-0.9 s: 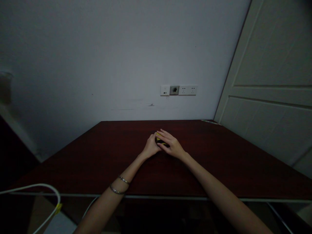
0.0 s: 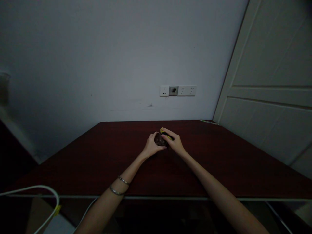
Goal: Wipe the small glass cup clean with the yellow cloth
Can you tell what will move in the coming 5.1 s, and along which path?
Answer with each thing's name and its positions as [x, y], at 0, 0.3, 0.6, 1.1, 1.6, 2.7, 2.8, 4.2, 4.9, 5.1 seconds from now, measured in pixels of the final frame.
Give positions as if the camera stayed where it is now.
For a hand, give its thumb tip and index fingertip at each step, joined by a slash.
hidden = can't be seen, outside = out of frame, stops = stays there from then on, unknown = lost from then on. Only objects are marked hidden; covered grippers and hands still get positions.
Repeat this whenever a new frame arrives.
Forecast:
yellow and dark cloth: [166, 136] [166, 136] [168, 138] [168, 137] [170, 143] [170, 144] [170, 145] [163, 140] stops
right hand: [163, 136]/[161, 129] [165, 136]/[162, 129] [166, 134]/[164, 128] [166, 136]/[163, 130] [167, 132]/[164, 128] [164, 135]/[163, 132] [164, 136]/[162, 133] [161, 144]/[156, 136] stops

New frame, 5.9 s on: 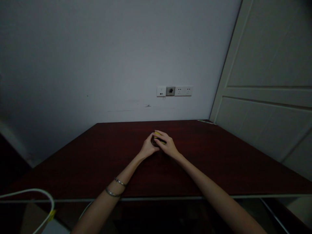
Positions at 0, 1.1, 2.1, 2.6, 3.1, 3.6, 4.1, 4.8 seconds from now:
yellow and dark cloth: [159, 138] [161, 136] [166, 143] [163, 138] [171, 145] [165, 144] [164, 144] [168, 149]
left hand: [162, 148]/[158, 133] [163, 145]/[159, 134] [164, 151]/[160, 134] [164, 150]/[160, 135] [161, 144]/[157, 135] [159, 140]/[158, 136] [159, 141]/[158, 138] [160, 151]/[157, 135]
right hand: [157, 140]/[154, 134] [160, 138]/[157, 132] [161, 135]/[159, 131] [161, 138]/[157, 133] [165, 133]/[164, 127] [157, 149]/[159, 130] [157, 150]/[158, 134] [157, 145]/[158, 135]

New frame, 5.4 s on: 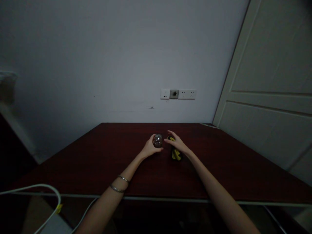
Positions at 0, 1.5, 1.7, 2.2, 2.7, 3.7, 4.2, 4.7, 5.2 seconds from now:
yellow and dark cloth: [175, 149] [166, 139] [162, 140] [166, 138] [168, 137] [165, 137] stops
right hand: [166, 140]/[167, 130] [164, 139]/[162, 134] [161, 145]/[159, 138] [163, 140]/[161, 134] [165, 136]/[163, 131] [164, 139]/[163, 133] [163, 141]/[162, 134] [164, 140]/[163, 134] [164, 139]/[163, 133]

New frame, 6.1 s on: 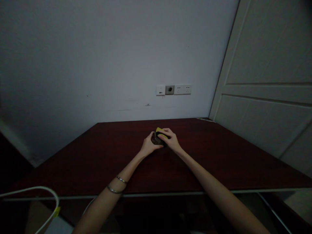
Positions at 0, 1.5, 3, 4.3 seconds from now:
yellow and dark cloth: [161, 134] [167, 136] [167, 141] [160, 134]
right hand: [160, 136]/[159, 131] [165, 131]/[163, 129] [160, 134]/[161, 132] [159, 138]/[157, 132]

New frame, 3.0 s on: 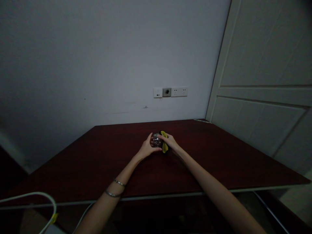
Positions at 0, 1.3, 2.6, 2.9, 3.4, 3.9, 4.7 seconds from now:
yellow and dark cloth: [165, 142] [158, 136] [156, 138] [159, 136] [156, 137] [158, 134] [161, 136]
right hand: [158, 136]/[159, 134] [157, 140]/[155, 134] [155, 143]/[152, 138] [157, 137]/[154, 132] [154, 142]/[151, 137] [158, 137]/[156, 132] [160, 135]/[158, 131]

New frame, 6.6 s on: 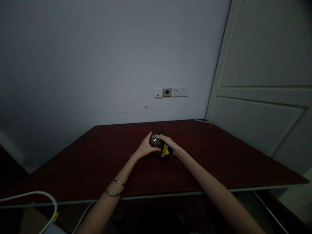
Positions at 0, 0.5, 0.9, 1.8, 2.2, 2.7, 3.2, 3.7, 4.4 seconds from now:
yellow and dark cloth: [165, 147] [162, 138] [162, 138] [163, 139] [157, 139] [159, 137] [161, 138] [155, 141] [159, 138]
right hand: [158, 136]/[156, 138] [158, 138]/[155, 132] [158, 136]/[156, 132] [160, 135]/[157, 131] [155, 142]/[153, 133] [157, 140]/[156, 132] [158, 137]/[156, 132] [154, 145]/[150, 137] [156, 142]/[153, 134]

